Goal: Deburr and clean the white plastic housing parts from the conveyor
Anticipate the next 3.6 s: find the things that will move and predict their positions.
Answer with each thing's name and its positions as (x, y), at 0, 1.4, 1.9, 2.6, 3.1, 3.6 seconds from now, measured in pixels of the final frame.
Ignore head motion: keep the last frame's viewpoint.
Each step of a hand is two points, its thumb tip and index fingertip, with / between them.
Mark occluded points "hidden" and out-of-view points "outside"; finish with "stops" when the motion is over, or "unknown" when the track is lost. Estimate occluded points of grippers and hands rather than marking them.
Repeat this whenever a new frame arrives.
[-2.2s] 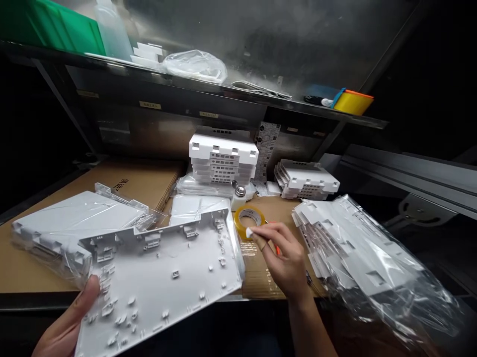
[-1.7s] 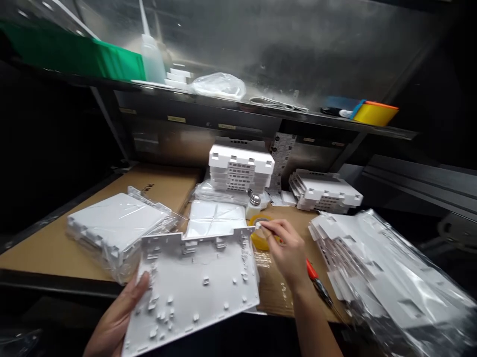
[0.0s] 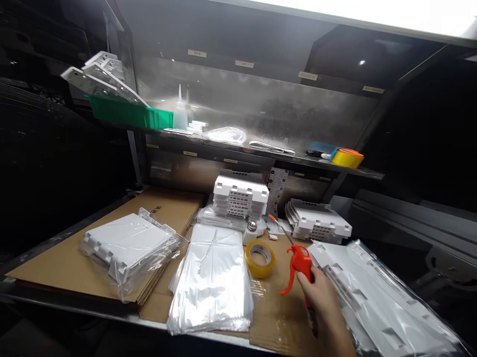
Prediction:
white plastic housing: hidden hidden hidden (251, 330) (286, 321) (294, 327)
red air blow gun: (301, 270) hidden (277, 325) (300, 267) stops

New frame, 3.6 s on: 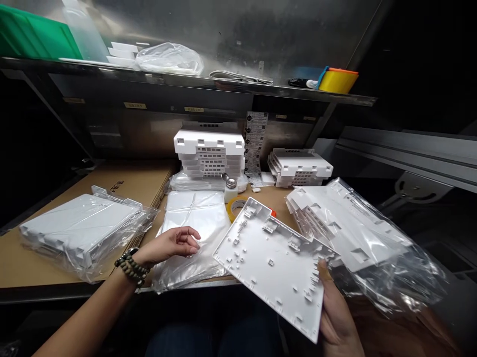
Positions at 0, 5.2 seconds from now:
white plastic housing: (274, 264) (352, 212)
left hand: (200, 250)/(200, 242) (169, 268)/(164, 226)
right hand: (315, 258)/(294, 251) (276, 256)/(277, 235)

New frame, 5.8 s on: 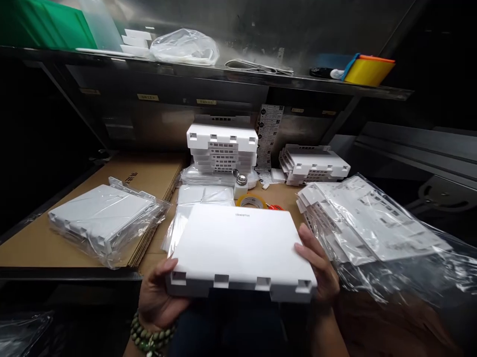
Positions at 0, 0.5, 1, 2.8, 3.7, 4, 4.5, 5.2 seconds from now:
white plastic housing: (240, 248) (223, 245) (218, 252) hidden (195, 232) (198, 232) stops
small white wiping pad: (265, 184) (265, 184) (265, 184) (262, 184) (242, 179) (237, 184) (202, 230) (222, 209)
right hand: (301, 262)/(302, 247) (303, 271)/(290, 248) (293, 269)/(285, 244) (256, 186)/(259, 184) (245, 177)/(241, 180) (234, 187)/(232, 185) (207, 236)/(201, 235) (225, 213)/(221, 212)

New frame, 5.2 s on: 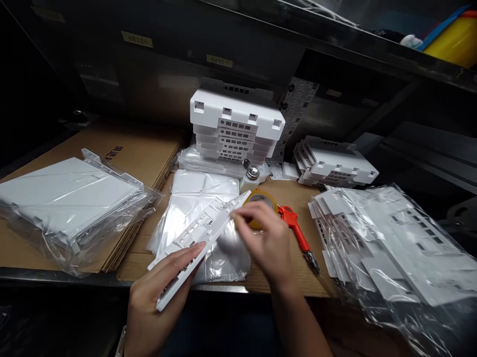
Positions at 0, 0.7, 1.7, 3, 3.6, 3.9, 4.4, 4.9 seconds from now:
white plastic housing: (200, 243) (201, 242) (194, 250) (178, 272) (182, 295) (188, 296) (174, 281) (208, 274)
small white wiping pad: (232, 214) (253, 256) (171, 349) (277, 214) (218, 256) (212, 228) hidden hidden
left hand: (194, 271)/(204, 251) (94, 254)/(140, 202) (151, 234)/(191, 208) (98, 275)/(132, 245) (159, 289)/(129, 234) (175, 283)/(153, 229) (49, 263)/(155, 224) (109, 249)/(175, 224)
right hand: (235, 220)/(230, 219) (255, 258)/(249, 253) outside (288, 221)/(284, 212) (238, 264)/(233, 262) (230, 241)/(215, 236) (262, 206)/(265, 204) (274, 228)/(252, 226)

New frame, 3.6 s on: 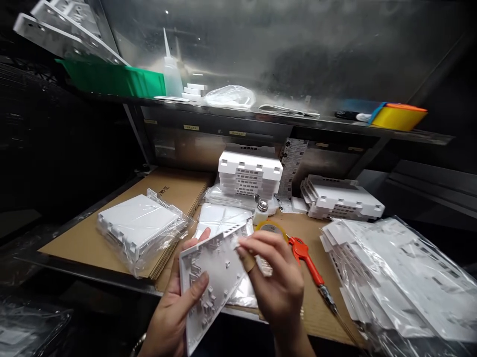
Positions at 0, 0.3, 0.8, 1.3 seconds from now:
white plastic housing: (212, 281) (217, 279) (209, 268) (227, 278)
small white wiping pad: (236, 242) (233, 229) hidden hidden
left hand: (202, 269)/(184, 239) (212, 265)/(198, 236) (156, 245)/(201, 231) (175, 245)/(207, 238)
right hand: (247, 252)/(243, 242) (243, 239)/(235, 232) (271, 233)/(275, 233) (278, 248)/(262, 248)

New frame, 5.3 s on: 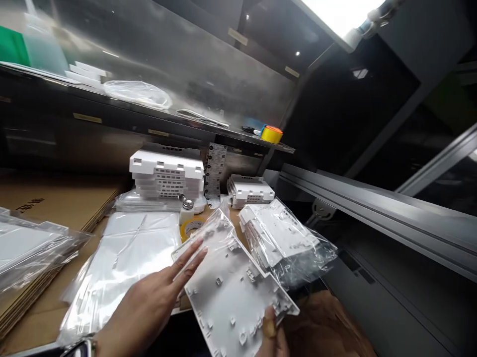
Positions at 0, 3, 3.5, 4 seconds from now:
white plastic housing: (231, 293) (273, 224) stops
white plastic housing: hidden (154, 250) (83, 286) (81, 304)
clear plastic bag: (218, 258) (284, 236) stops
left hand: (172, 287)/(208, 254) (85, 236)/(128, 221) unknown

